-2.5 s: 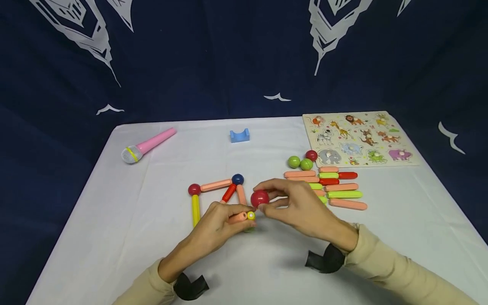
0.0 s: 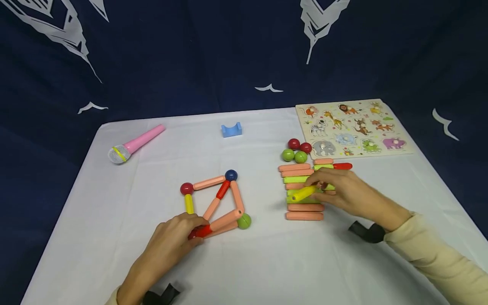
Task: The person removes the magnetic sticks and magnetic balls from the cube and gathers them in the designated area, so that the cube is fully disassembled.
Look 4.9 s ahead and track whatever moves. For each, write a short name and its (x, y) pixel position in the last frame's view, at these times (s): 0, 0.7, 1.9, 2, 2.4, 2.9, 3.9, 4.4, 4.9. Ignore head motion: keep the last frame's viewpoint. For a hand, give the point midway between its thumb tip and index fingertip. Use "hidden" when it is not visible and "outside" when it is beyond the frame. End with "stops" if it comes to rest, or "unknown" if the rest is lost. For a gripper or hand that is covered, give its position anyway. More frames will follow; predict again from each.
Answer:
long yellow magnetic stick: (304, 193) (338, 202) stops
long peach magnetic stick: (226, 220) (225, 222) (255, 218) (258, 218) (346, 217) (338, 210) stops
short red magnetic stick: (203, 231) (202, 233) (202, 233) (202, 231) (203, 232) (203, 233) (273, 191) (309, 169) (344, 160)
right hand: (312, 195) (355, 208) (254, 219) (270, 216) (346, 218) (340, 207) (217, 233) (314, 171) (347, 159)

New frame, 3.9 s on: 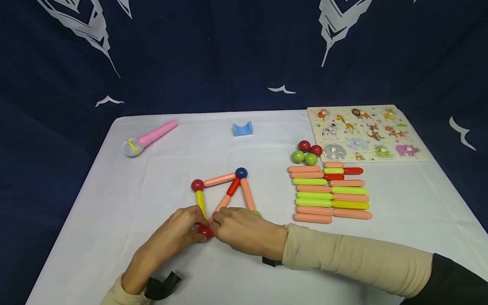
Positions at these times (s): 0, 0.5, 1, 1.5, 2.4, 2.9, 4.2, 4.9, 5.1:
short red magnetic stick: (283, 189) (321, 169) (356, 163) stops
green magnetic ball: (256, 214) (256, 214) (256, 214) (256, 214) (251, 222) (254, 226) hidden (314, 141) (314, 141)
left hand: (213, 235) (213, 235) (213, 235) (213, 234) (208, 185) stops
right hand: (225, 229) (324, 173) (358, 163) (345, 158) (252, 221) (252, 225) (302, 137) (254, 188) (257, 190)

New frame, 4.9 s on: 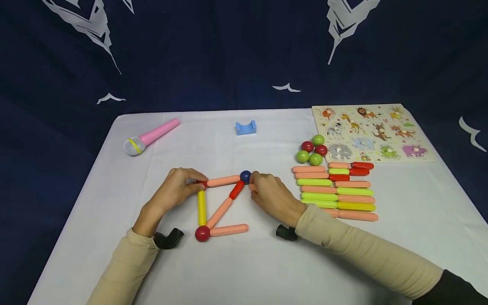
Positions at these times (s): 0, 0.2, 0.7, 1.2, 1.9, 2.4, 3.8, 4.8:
long peach magnetic stick: (254, 192) (255, 191) (351, 173) (369, 178) (380, 181) stops
long peach magnetic stick: (230, 230) (230, 230) (230, 230) (230, 230) (219, 232) (217, 234) hidden hidden
long peach magnetic stick: (220, 213) (220, 213) (220, 213) (220, 213) (220, 213) (220, 213) (220, 213) (226, 223)
right hand: (257, 189) (260, 191) (350, 177) (370, 180) (232, 236) (222, 235) (299, 226) (250, 208)

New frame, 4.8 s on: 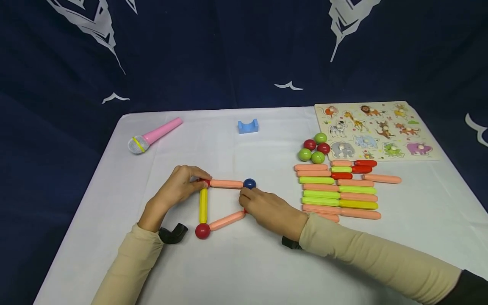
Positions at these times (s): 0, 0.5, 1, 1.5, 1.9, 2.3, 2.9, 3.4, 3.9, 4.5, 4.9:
short red magnetic stick: hidden hidden hidden (279, 186) (361, 167) (388, 169) stops
long peach magnetic stick: (227, 220) (227, 220) (227, 220) (227, 220) (227, 220) (227, 220) (227, 220) (214, 228) (232, 234) (348, 213) (353, 221)
right hand: (251, 206) (260, 191) (263, 189) (285, 188) (364, 171) (391, 173) (315, 186) (218, 229) (237, 234) (345, 215) (352, 220)

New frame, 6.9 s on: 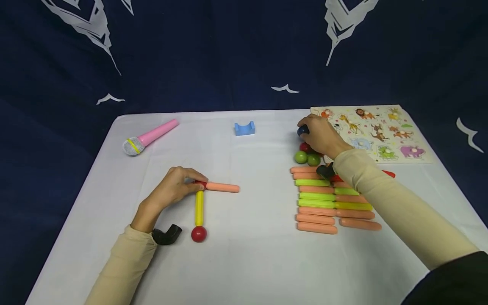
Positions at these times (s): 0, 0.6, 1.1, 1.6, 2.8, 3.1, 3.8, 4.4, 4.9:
long peach magnetic stick: (223, 187) (223, 187) (213, 186) (291, 186) (370, 191) (397, 192) stops
red magnetic ball: (199, 234) (199, 234) (199, 234) (199, 234) (246, 206) (249, 203) (258, 202) (379, 163) (383, 164)
long yellow magnetic stick: (200, 208) (200, 208) (200, 208) (200, 208) (221, 203) stops
red magnetic ball: (201, 185) (201, 184) (202, 186) (203, 185) (197, 202) stops
left hand: (211, 185) (210, 184) (212, 185) (212, 185) (209, 198) (210, 199) (214, 203) (211, 203) (209, 204)
right hand: (306, 131) (255, 160) (225, 187) (297, 188) (351, 188) (262, 203) (261, 202) (375, 164) (381, 159)

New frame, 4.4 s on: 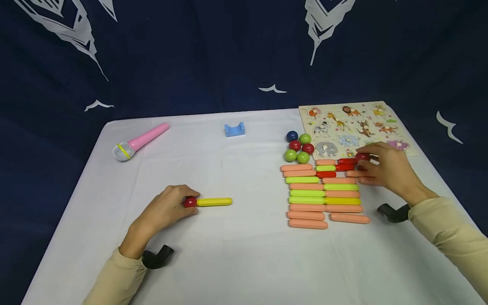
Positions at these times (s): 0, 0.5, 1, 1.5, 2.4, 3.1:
red magnetic ball: (362, 157) (367, 158) (385, 165) stops
long yellow magnetic stick: (214, 202) (214, 202) (214, 202) (205, 204) (332, 180) hidden
right hand: (361, 159) (367, 154) (252, 192) (218, 202) (340, 187) unknown

